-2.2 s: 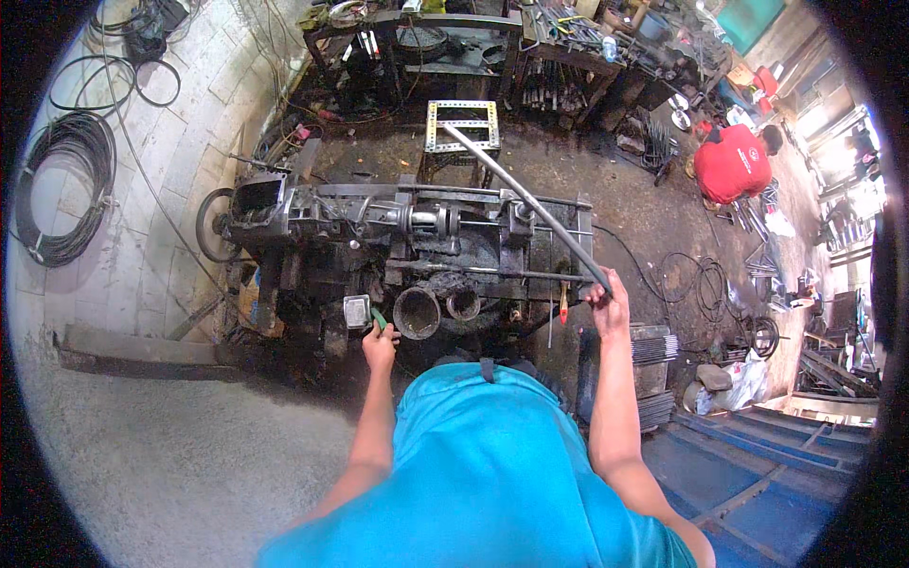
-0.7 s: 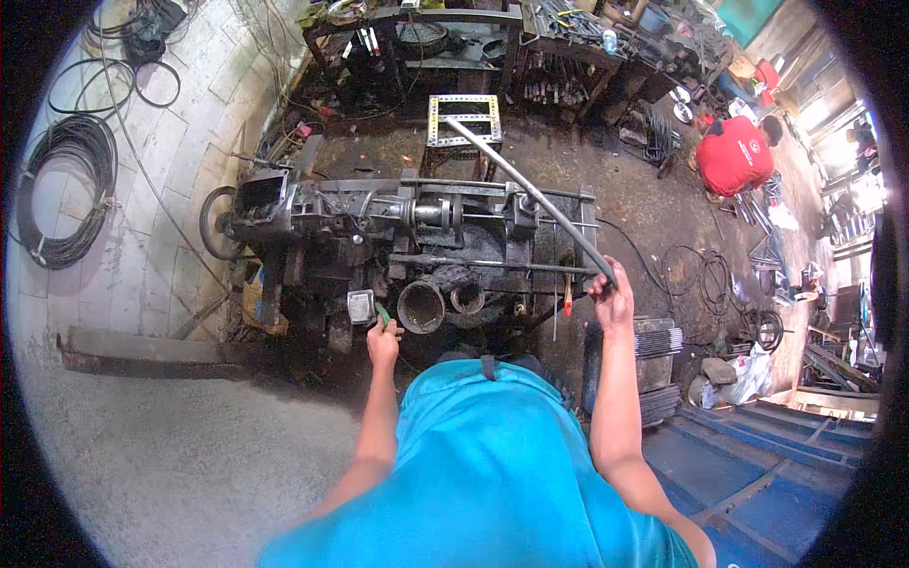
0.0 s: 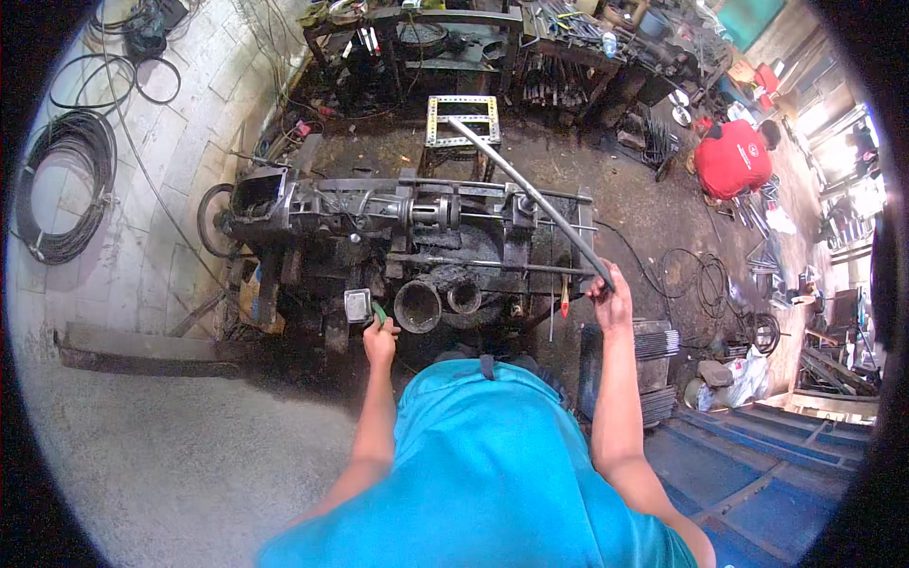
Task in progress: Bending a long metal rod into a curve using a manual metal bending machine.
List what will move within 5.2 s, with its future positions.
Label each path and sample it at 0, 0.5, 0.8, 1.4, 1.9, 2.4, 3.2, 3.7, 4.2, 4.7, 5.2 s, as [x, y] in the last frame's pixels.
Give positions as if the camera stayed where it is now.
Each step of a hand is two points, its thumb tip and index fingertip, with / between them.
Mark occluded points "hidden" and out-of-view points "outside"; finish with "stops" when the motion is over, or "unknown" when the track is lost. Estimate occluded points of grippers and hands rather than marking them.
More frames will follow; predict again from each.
long thick metal pipe: [538, 196] [539, 195] [539, 197] [542, 197] [542, 197] [542, 197] [545, 199] [540, 190] [546, 185] [599, 189] [596, 193]
sliding metal vise carriage: [521, 212] [521, 212] [521, 212] [521, 212] [521, 212] [521, 212] [521, 212] [521, 212] [536, 215] [576, 221] [578, 222]
left hand: [389, 318]/[384, 313] [389, 318]/[386, 314] [388, 318]/[384, 314] [389, 319]/[383, 315] [391, 320]/[386, 315] [390, 321]/[384, 314] [389, 329]/[390, 325] [394, 343]/[389, 350] [392, 334]/[396, 344] [391, 338]/[393, 343] [447, 312]/[440, 321]
right hand: [615, 267]/[600, 261] [619, 265]/[602, 261] [618, 267]/[601, 262] [620, 266]/[603, 262] [620, 267]/[603, 264] [620, 268]/[604, 265] [624, 270]/[610, 269] [600, 261]/[608, 272] [603, 251]/[617, 262] [644, 257]/[654, 267] [649, 272]/[661, 269]

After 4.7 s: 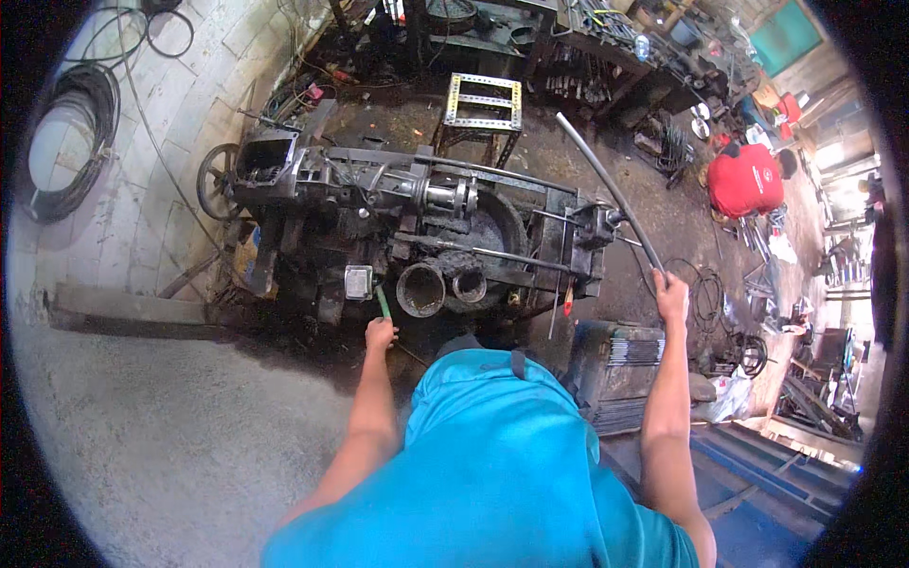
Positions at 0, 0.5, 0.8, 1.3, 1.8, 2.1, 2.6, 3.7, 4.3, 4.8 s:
long thick metal pipe: [619, 195] [615, 198] [612, 204] [605, 206] stops
left hand: [388, 316]/[390, 321] [450, 298]/[442, 306] [463, 308]/[450, 308] [488, 261]/[482, 261] [524, 238]/[516, 240] [533, 239]/[524, 241] [547, 252]/[540, 253] [547, 249]/[539, 246] stops
right hand: [655, 270]/[662, 281] [656, 285]/[668, 284] [655, 287]/[666, 286] stops

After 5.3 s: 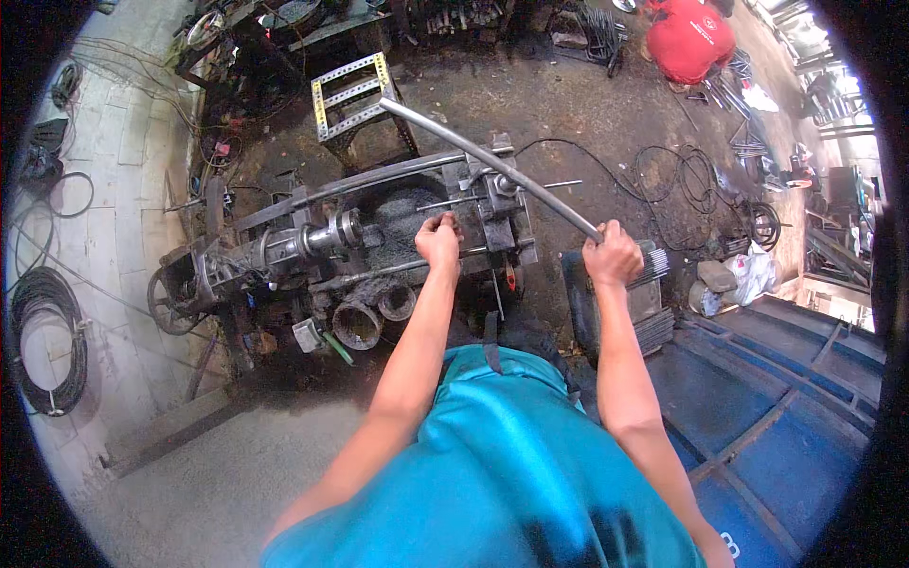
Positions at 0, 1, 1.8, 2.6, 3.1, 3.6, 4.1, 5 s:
left hand: [449, 213]/[452, 215] [453, 208]/[456, 213] [435, 210]/[440, 217] [435, 209]/[442, 217] [432, 211]/[434, 219] [430, 210]/[432, 220] [429, 211]/[432, 219] [393, 294]/[390, 294]

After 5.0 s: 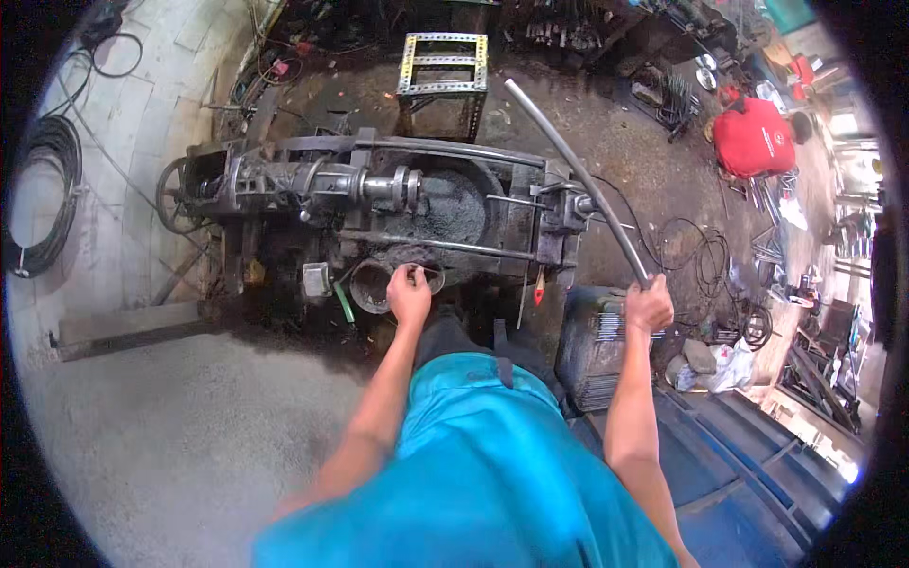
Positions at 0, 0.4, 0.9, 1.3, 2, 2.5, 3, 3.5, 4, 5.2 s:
long thick metal pipe: [585, 179] [595, 186] [620, 209] [645, 224] [627, 217] [572, 198] [600, 217] [625, 220] [638, 235] [584, 198]
left hand: [425, 266]/[421, 265] [419, 276]/[413, 270] [444, 209]/[441, 201] [512, 80]/[501, 74] [471, 163]/[453, 175] [413, 243]/[397, 236] [384, 318]/[382, 311] [398, 292]/[395, 284] [392, 307]/[389, 302] [411, 339]/[408, 332]
right hand: [643, 281]/[652, 283] [644, 277]/[655, 278] [632, 279]/[643, 276] [633, 285]/[636, 280] [663, 221]/[660, 210] [644, 141]/[643, 142] [552, 136]/[561, 108] [552, 180]/[530, 153] [688, 222]/[678, 203] [558, 191]/[554, 201]

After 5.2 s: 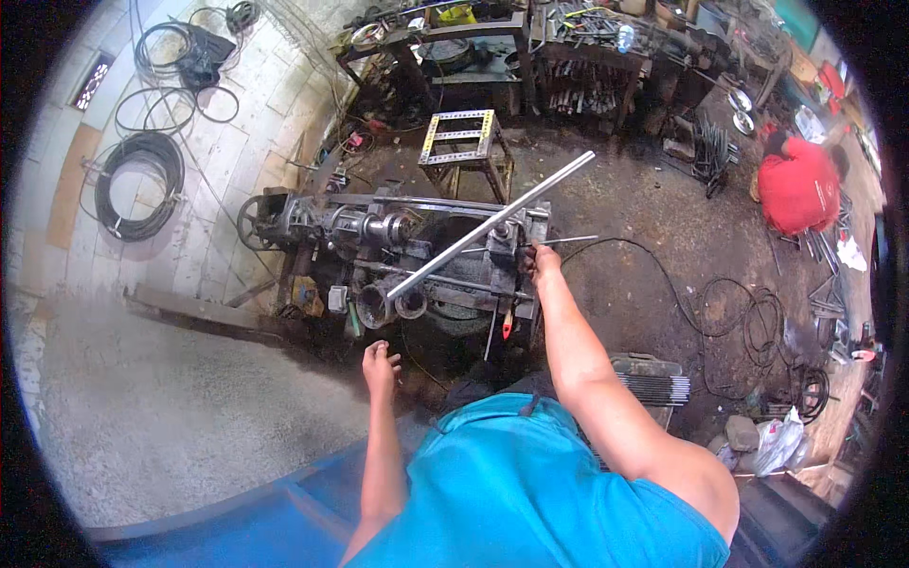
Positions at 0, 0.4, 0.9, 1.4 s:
thin metal rod: [531, 244] [593, 277] [694, 306] [698, 353]
left hand: [380, 346]/[383, 343] [417, 325]/[422, 322] [500, 271]/[517, 273] [508, 234]/[556, 230]
right hand: [532, 237]/[529, 246] [600, 276]/[596, 277] [690, 301]/[681, 288] [712, 337]/[683, 316]

